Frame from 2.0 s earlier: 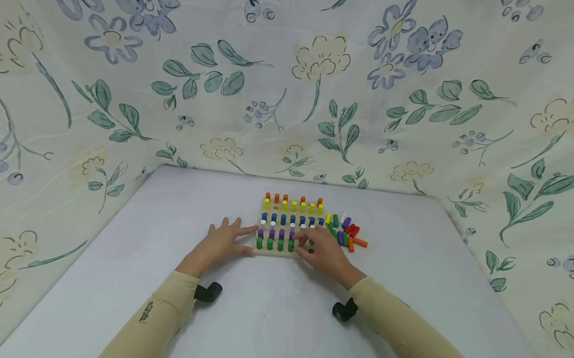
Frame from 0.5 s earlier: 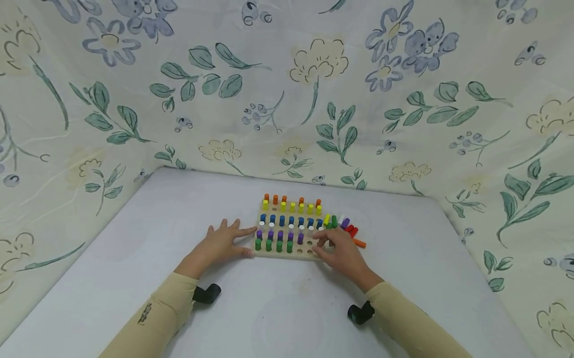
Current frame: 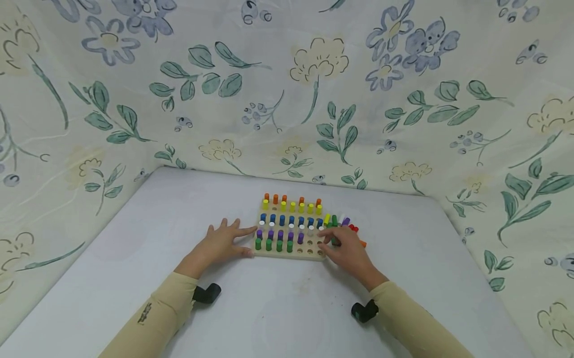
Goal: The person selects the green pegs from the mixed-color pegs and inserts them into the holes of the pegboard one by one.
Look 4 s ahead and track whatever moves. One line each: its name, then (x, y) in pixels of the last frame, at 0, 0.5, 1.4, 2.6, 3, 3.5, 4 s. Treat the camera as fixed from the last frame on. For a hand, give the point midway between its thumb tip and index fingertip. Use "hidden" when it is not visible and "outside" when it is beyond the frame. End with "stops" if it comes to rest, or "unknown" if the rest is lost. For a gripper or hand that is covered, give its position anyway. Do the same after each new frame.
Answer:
right hand: (304, 240) (310, 240) (317, 234) (316, 235) (318, 230) stops

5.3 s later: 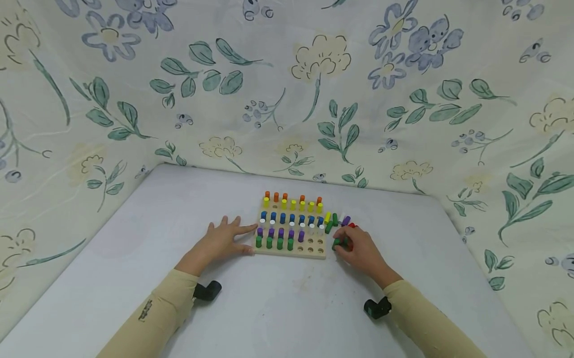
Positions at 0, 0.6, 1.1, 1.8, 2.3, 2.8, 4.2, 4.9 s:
green peg: (337, 243) (337, 242) (336, 242) (334, 241) (331, 241) (327, 241) (307, 242) (302, 244)
right hand: (319, 242) (319, 242) (318, 242) (317, 240) (314, 240) (310, 241) (290, 242) (285, 244)

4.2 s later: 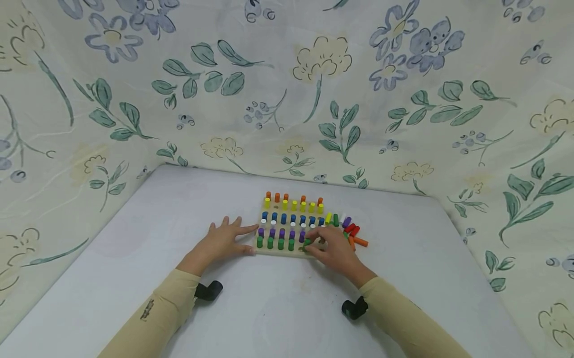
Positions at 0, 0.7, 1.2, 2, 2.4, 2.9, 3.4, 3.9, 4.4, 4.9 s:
right hand: (291, 242) (286, 244) (286, 244) (294, 244) (297, 245) (300, 244) (302, 244) (305, 244) (313, 244) (316, 243)

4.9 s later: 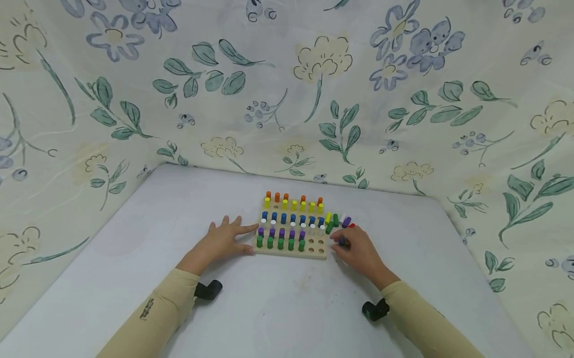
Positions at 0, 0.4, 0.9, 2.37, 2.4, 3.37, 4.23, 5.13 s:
right hand: (316, 242) (318, 241) (324, 236) (327, 234) (327, 233) (328, 232) (326, 240) (327, 241)

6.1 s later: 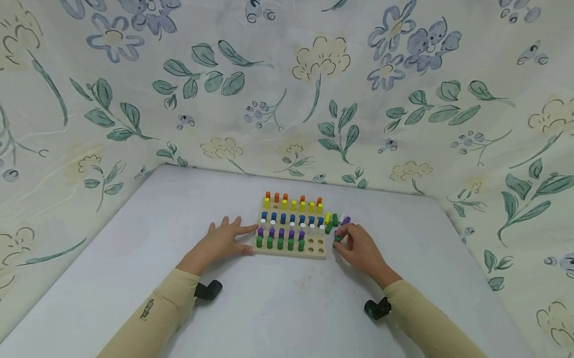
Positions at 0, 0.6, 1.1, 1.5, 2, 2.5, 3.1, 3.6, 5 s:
green peg: (338, 240) (336, 239) (332, 239) (327, 239) (322, 238) (318, 239) (314, 242) (312, 245) (311, 247)
right hand: (321, 240) (317, 239) (315, 240) (310, 240) (305, 238) (300, 239) (297, 242) (295, 245) (305, 243)

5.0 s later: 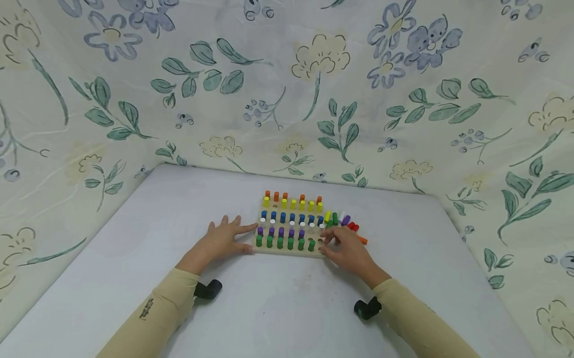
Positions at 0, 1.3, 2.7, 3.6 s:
right hand: (305, 242) (314, 236) (316, 226) (312, 223)

